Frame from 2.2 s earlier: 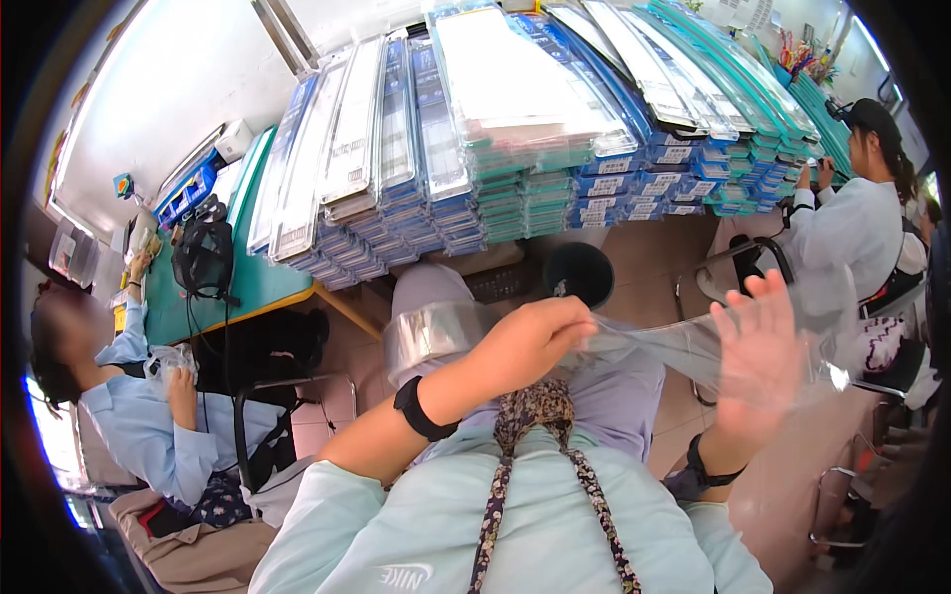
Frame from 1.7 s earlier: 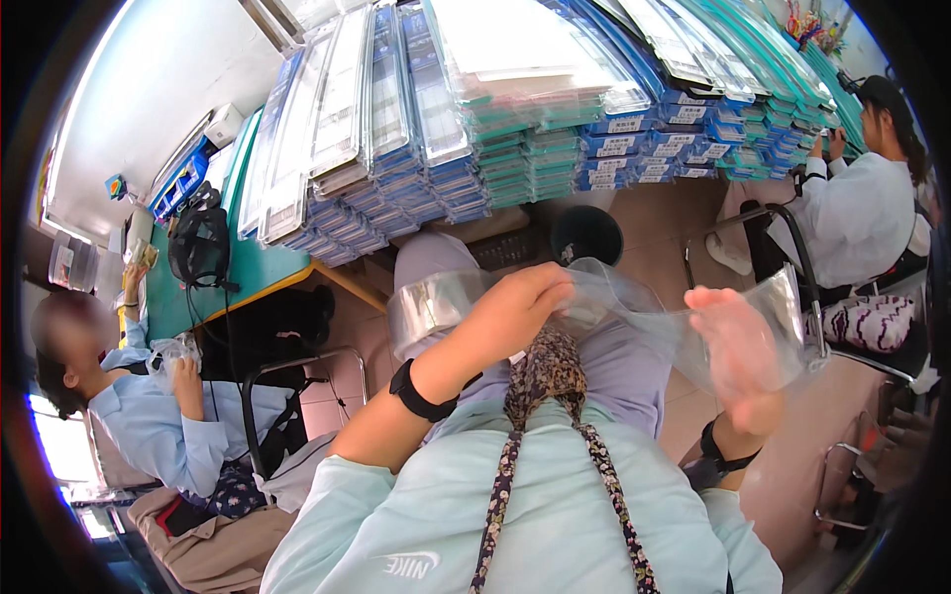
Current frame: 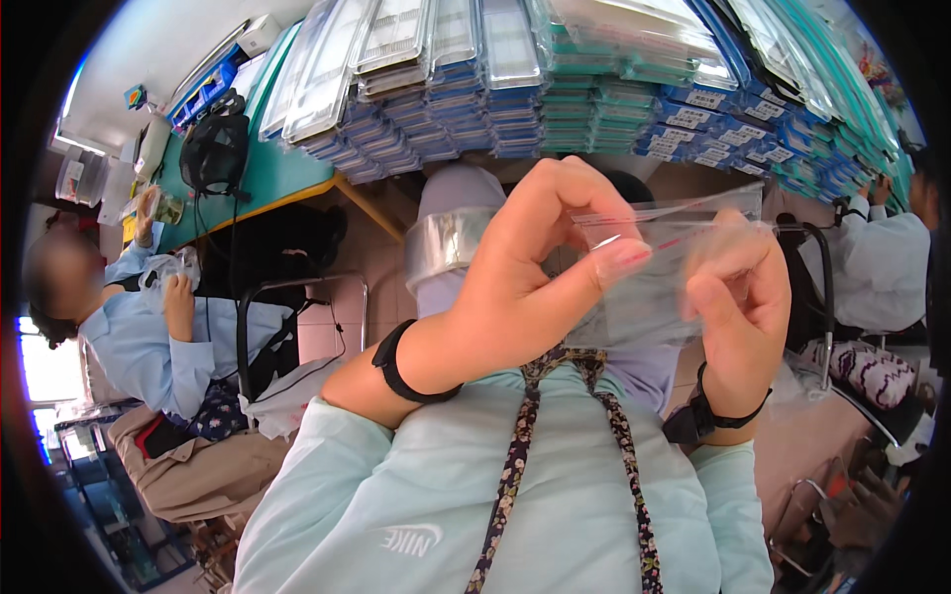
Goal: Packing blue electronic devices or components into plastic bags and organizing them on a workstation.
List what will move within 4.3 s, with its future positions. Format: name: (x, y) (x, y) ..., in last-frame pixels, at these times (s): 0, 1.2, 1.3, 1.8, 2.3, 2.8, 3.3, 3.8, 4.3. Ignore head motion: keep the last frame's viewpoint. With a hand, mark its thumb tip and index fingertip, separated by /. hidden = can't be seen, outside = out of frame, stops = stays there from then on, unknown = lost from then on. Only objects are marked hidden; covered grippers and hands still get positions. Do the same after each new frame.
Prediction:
clear plastic sleeve bag: (669, 267) (678, 262) (688, 260) (679, 263) (591, 297) (551, 279) (557, 264) (566, 265) (588, 312)
stack of clear plastic bags: (450, 245) (450, 245) (450, 245) (450, 245) (462, 243) (466, 246) (467, 244) (471, 242) (475, 247)
left hand: (626, 248)/(620, 213) (626, 276)/(614, 254) (630, 298)/(620, 263) (644, 310)/(654, 290) (568, 328)/(550, 318) (534, 303)/(522, 300) (534, 284)/(529, 283) (531, 285)/(531, 283) (554, 334)/(560, 333)
right hand: (691, 282)/(716, 281) (706, 254)/(703, 246) (709, 251)/(712, 243) (712, 256)/(696, 221) (505, 244)/(507, 205) (508, 247)/(511, 245) (519, 245)/(517, 244) (554, 255)/(550, 241) (571, 250)/(557, 219)

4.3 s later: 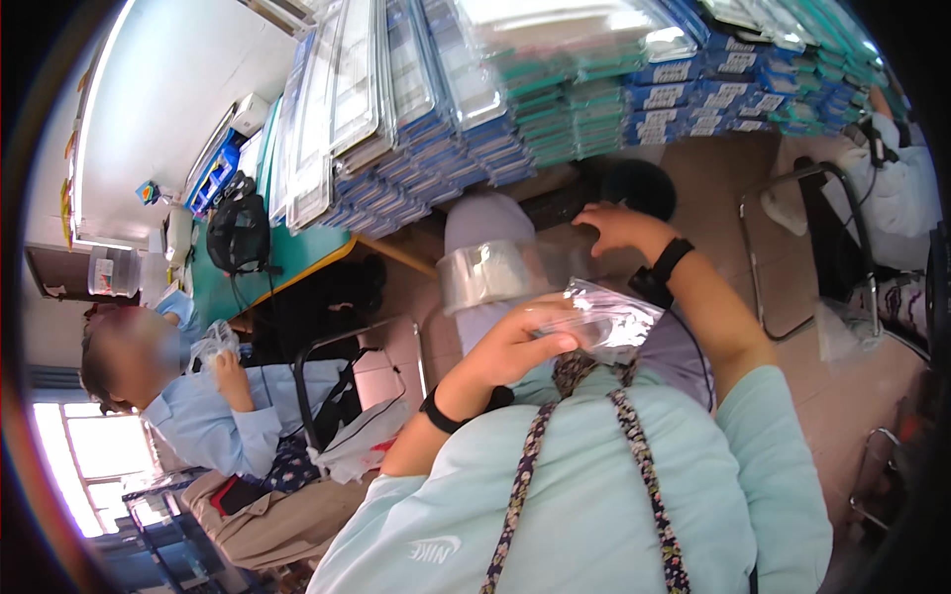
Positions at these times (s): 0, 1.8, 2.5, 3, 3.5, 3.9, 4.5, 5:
clear plastic sleeve bag: (609, 321) (652, 265) (674, 298) (693, 292) (699, 297) (706, 293) (675, 282) (722, 299)
long blue plastic package: hidden hidden (827, 407) (824, 404) (840, 412) (878, 432) (867, 450) (832, 514)
left hand: (578, 349)/(587, 346) (624, 294)/(620, 294) (657, 337)/(654, 325) (654, 341)/(664, 317) (649, 341)/(665, 314) (650, 346)/(686, 320) (606, 342)/(659, 316) (631, 383)/(703, 354)

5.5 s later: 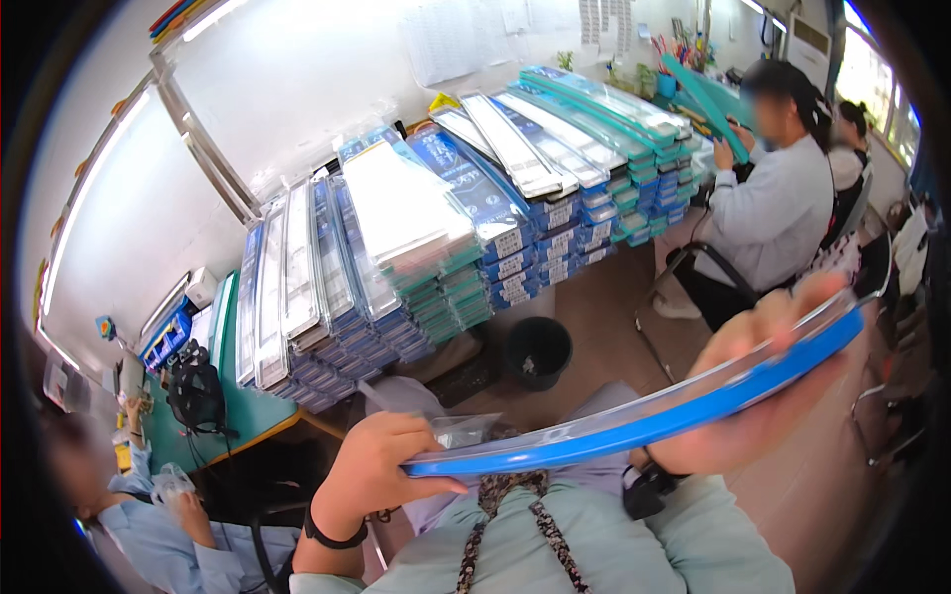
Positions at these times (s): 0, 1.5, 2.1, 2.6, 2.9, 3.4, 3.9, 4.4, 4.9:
clear plastic sleeve bag: (453, 428) (201, 394) (127, 437) (164, 403) (157, 360) (170, 357) (166, 347) (188, 376) (162, 387)
long blue plastic package: (639, 425) (287, 467) (293, 505) (234, 488) (243, 508) (265, 502) (258, 498) (252, 526) (253, 483)
left hand: (463, 491)/(442, 455) (302, 489)/(277, 437) (254, 513)/(228, 445) (168, 508)/(159, 415) (128, 411)/(175, 394) (196, 422)/(143, 418) (135, 354)/(130, 330) (130, 357)/(117, 332) unknown
right hand: (813, 392)/(804, 293) (345, 449)/(314, 368) (332, 494)/(276, 487) (253, 522)/(230, 465) (194, 448)/(197, 432) (197, 290)/(180, 340) (206, 292)/(178, 303) (187, 350)/(165, 343) (165, 366)/(215, 362)

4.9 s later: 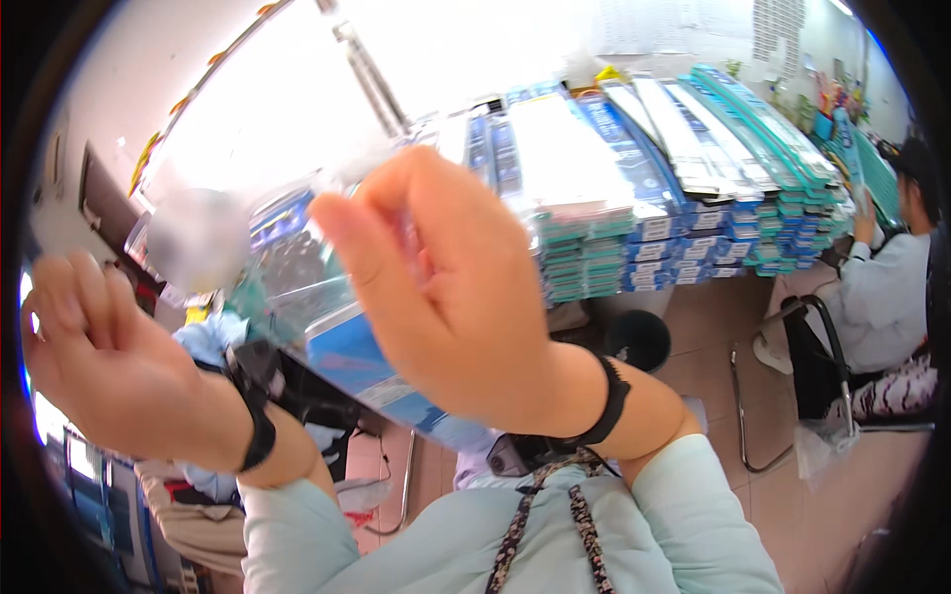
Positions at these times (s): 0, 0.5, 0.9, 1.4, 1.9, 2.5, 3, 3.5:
clear plastic sleeve bag: (312, 245) (334, 225) (281, 325) (539, 243) (454, 242) (462, 222) (443, 222) (353, 307)
long blue plastic package: (379, 371) (349, 323) (350, 348) (377, 347) (373, 348) (395, 349) (379, 352) (360, 409)
left hand: (65, 284)/(80, 302) (293, 323)/(273, 287) (236, 323)/(233, 297) (333, 395)/(309, 385) (333, 393)/(329, 395) (325, 369)/(312, 388) (312, 357)/(310, 365) (354, 390)/(352, 391)
right hand: (326, 224)/(385, 237) (304, 337)/(320, 271) (321, 354)/(330, 330) (464, 348)/(452, 371) (491, 415)/(460, 318) (436, 350)/(458, 327) (428, 343)/(452, 326) (383, 493)/(365, 387)

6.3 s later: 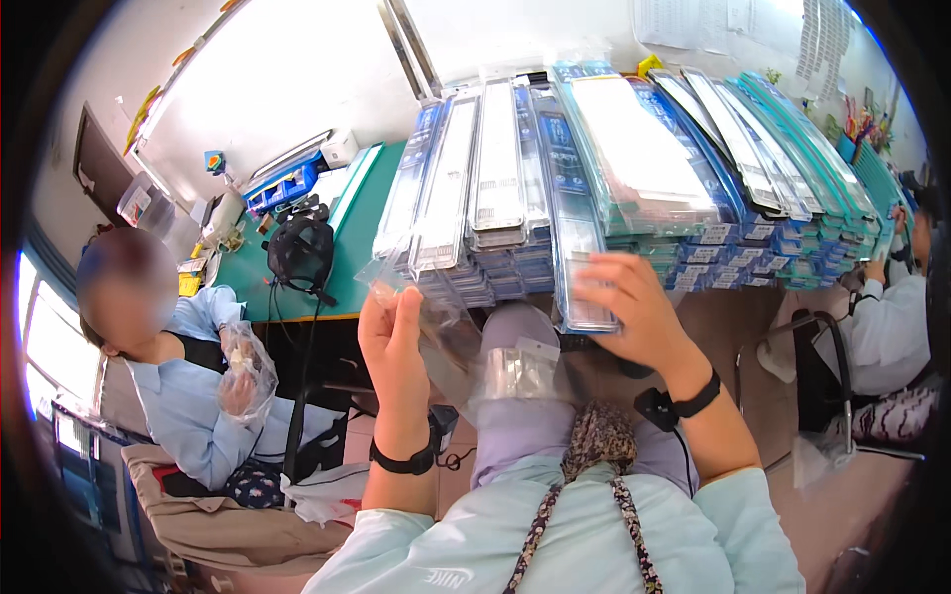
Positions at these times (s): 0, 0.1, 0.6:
long blue plastic package: (571, 208) (575, 218) (566, 171)
left hand: (413, 289)/(415, 312) (404, 283)/(405, 305) (381, 244)/(379, 262)
right hand: (598, 304)/(586, 273) (599, 343)/(587, 321) (576, 258)/(569, 240)

